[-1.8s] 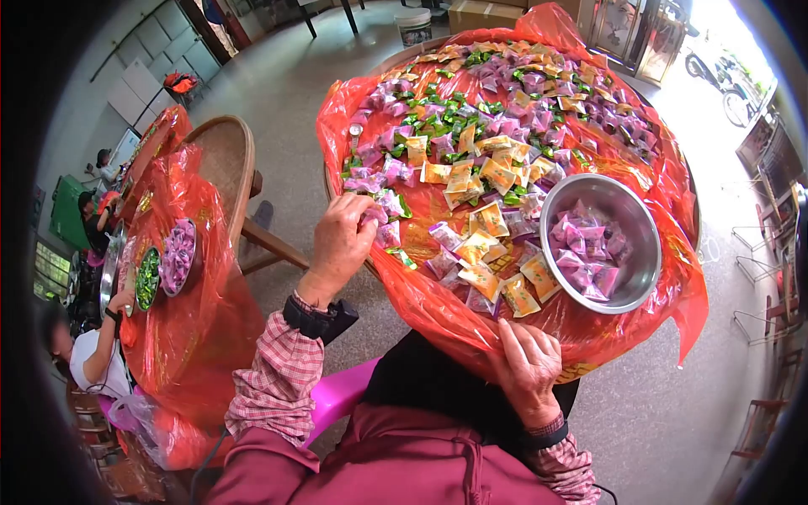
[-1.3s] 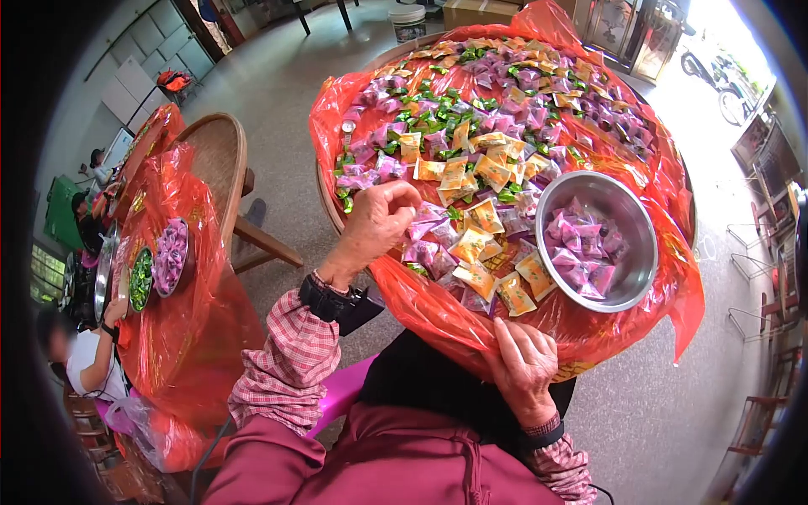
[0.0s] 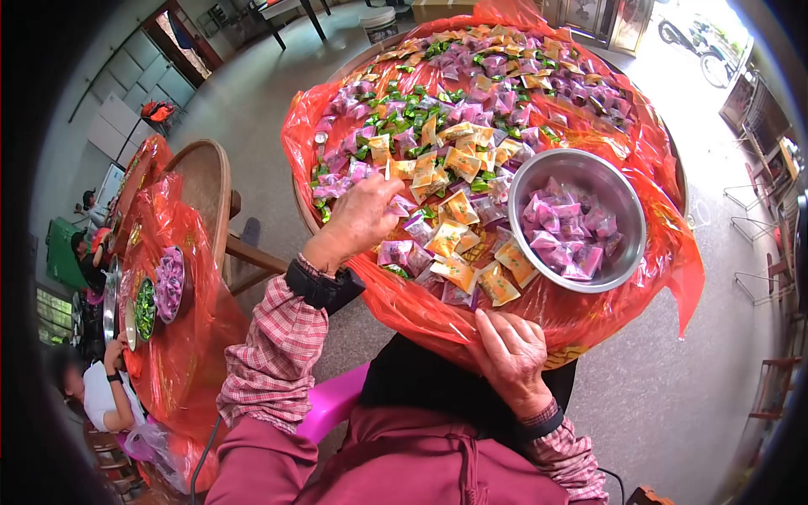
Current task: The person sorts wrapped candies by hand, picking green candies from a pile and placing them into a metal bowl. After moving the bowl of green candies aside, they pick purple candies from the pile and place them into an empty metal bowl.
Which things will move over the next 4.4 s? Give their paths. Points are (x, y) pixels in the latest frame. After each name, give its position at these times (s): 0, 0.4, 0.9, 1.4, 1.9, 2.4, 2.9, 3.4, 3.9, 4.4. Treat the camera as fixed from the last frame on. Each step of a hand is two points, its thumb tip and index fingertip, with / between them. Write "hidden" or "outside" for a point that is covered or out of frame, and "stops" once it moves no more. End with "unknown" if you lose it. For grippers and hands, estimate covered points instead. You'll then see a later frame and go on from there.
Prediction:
pink-purple wrapped candy: (400, 205) (388, 193) hidden hidden hidden hidden hidden hidden hidden hidden
pink-purple wrapped candy: (394, 252) (394, 252) (394, 252) (395, 249) (441, 198) hidden hidden hidden hidden hidden
left hand: (396, 210)/(398, 188) (377, 197)/(385, 186) (451, 214)/(451, 193) (393, 264)/(393, 240) (442, 208)/(440, 200) (411, 230)/(413, 223) (364, 197)/(373, 182) (351, 183)/(350, 165) (358, 177)/(355, 164) (365, 172)/(366, 162)

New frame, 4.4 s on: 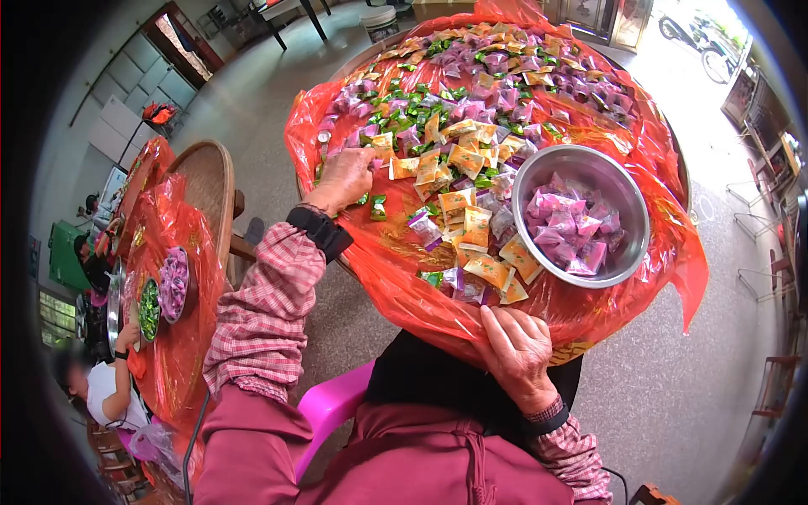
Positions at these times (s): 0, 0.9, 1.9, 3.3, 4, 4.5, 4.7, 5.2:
pink-purple wrapped candy: hidden hidden hidden (367, 86) (368, 84) (424, 144) hidden hidden
left hand: (369, 170)/(369, 160) (337, 196)/(356, 174) (373, 148)/(357, 125) (363, 103)/(350, 92) (374, 91)/(361, 86) (418, 164)/(418, 148) (431, 208)/(429, 174) (341, 150)/(335, 144)

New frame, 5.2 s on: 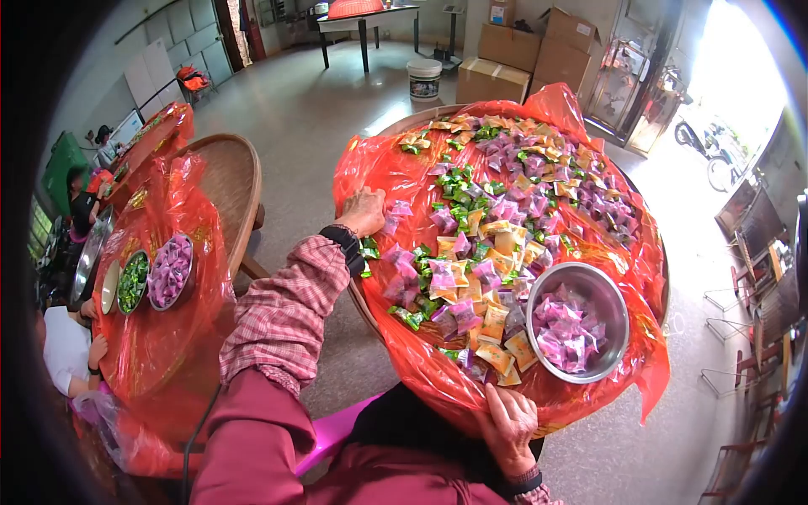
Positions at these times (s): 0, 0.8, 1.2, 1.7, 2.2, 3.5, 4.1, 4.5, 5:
red plastic sheet: (502, 255) (502, 255) (502, 255) (502, 255) (502, 255) (498, 264) (497, 267) stops
left hand: (382, 210)/(377, 201) (412, 271)/(418, 247) (433, 308)/(445, 274) (462, 355)/(478, 330) (469, 352)/(480, 332) (379, 331)/(389, 322) (366, 334)/(376, 322) (368, 340)/(376, 331) (358, 342)/(365, 334)
right hand: (475, 410)/(488, 387) (477, 409)/(490, 385) (476, 410)/(490, 385) (478, 411)/(490, 385) (495, 421)/(515, 397) outside outside outside (472, 393)/(479, 375)

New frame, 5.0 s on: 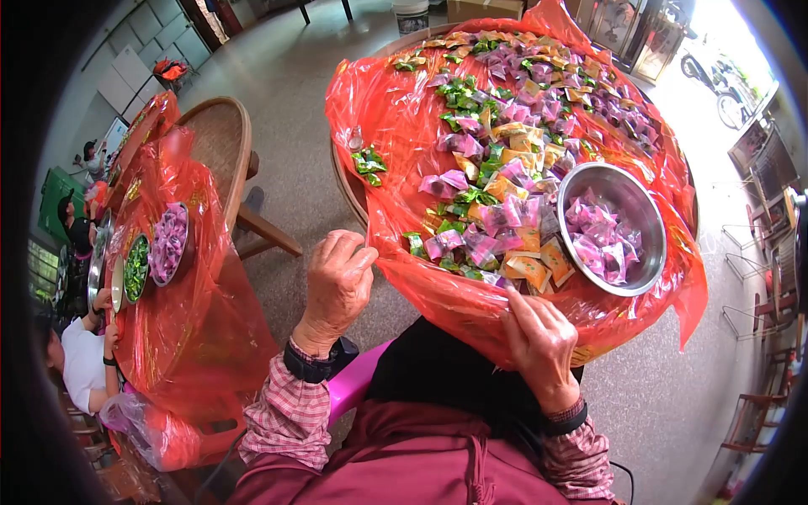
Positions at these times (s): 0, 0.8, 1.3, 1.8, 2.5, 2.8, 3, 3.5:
pink-purple wrapped candy: (443, 244) (443, 244) (453, 238) (589, 221) hidden hidden hidden hidden
pink-purple wrapped candy: hidden hidden hidden hidden (475, 243) (501, 220) (584, 183) hidden
left hand: (366, 265)/(373, 253) (360, 271)/(376, 261) (449, 253)/(450, 231) (563, 219)/(564, 185) (482, 260)/(481, 223) (515, 234)/(507, 205) (605, 207)/(585, 170) (509, 221)/(508, 193)
right hand: (505, 312)/(512, 289) (523, 324)/(535, 302) (508, 336)/(517, 315) stops

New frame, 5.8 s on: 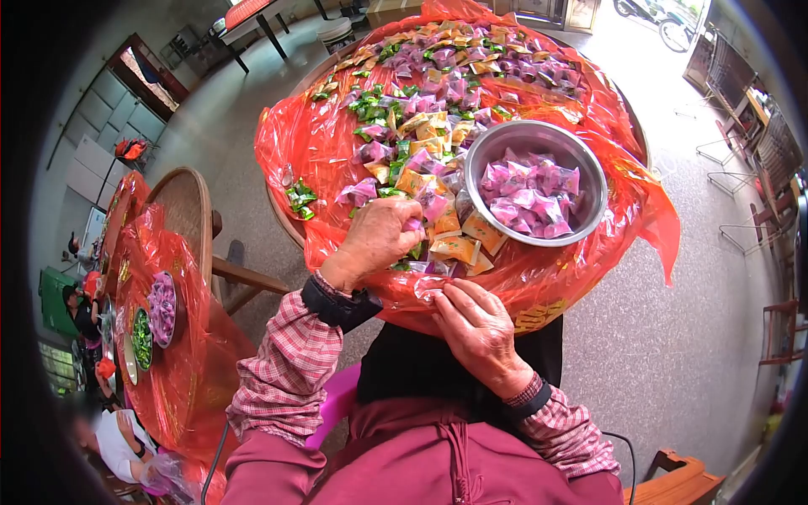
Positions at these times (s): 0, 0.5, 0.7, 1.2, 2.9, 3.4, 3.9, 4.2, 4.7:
pink-purple wrapped candy: (413, 227) (485, 177) hidden hidden hidden hidden hidden hidden hidden
pink-purple wrapped candy: (434, 205) (434, 205) (435, 207) (443, 161) hidden hidden hidden hidden hidden
pink-purple wrapped candy: (362, 191) hidden hidden hidden (367, 185) (380, 157) hidden hidden hidden
left hand: (426, 236)/(414, 215) (468, 175)/(463, 145) (419, 206)/(435, 183) (450, 184)/(443, 168) (360, 191)/(360, 178) (367, 158)/(359, 164) (438, 143)/(438, 145) (336, 199)/(348, 179) (337, 196)/(347, 183)

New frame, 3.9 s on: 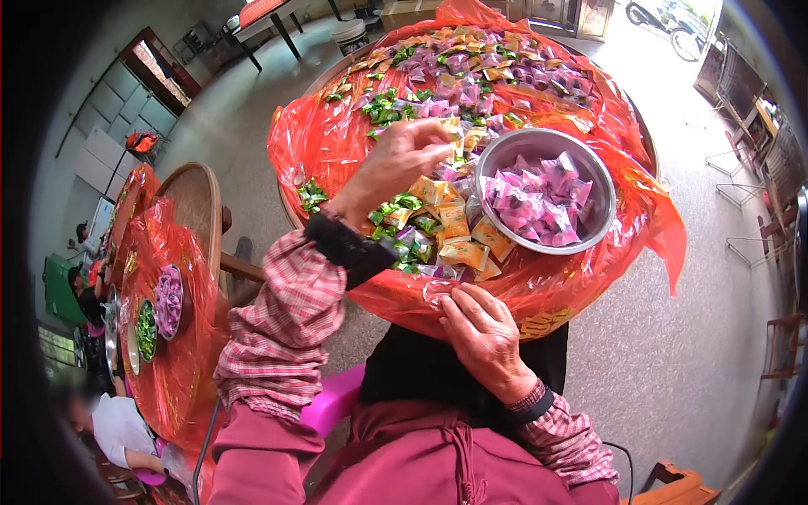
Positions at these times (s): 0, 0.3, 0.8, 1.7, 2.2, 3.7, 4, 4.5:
left hand: (451, 148)/(451, 151) (348, 200)/(360, 181) (349, 197)/(358, 184) (430, 174)/(446, 154) (425, 167)/(423, 149) (425, 133)/(418, 127) (488, 136)/(484, 120) (396, 149)/(392, 137)
right hand: (449, 320)/(447, 299) (448, 320)/(447, 298) (456, 310)/(458, 288) (466, 291)/(469, 266) stops

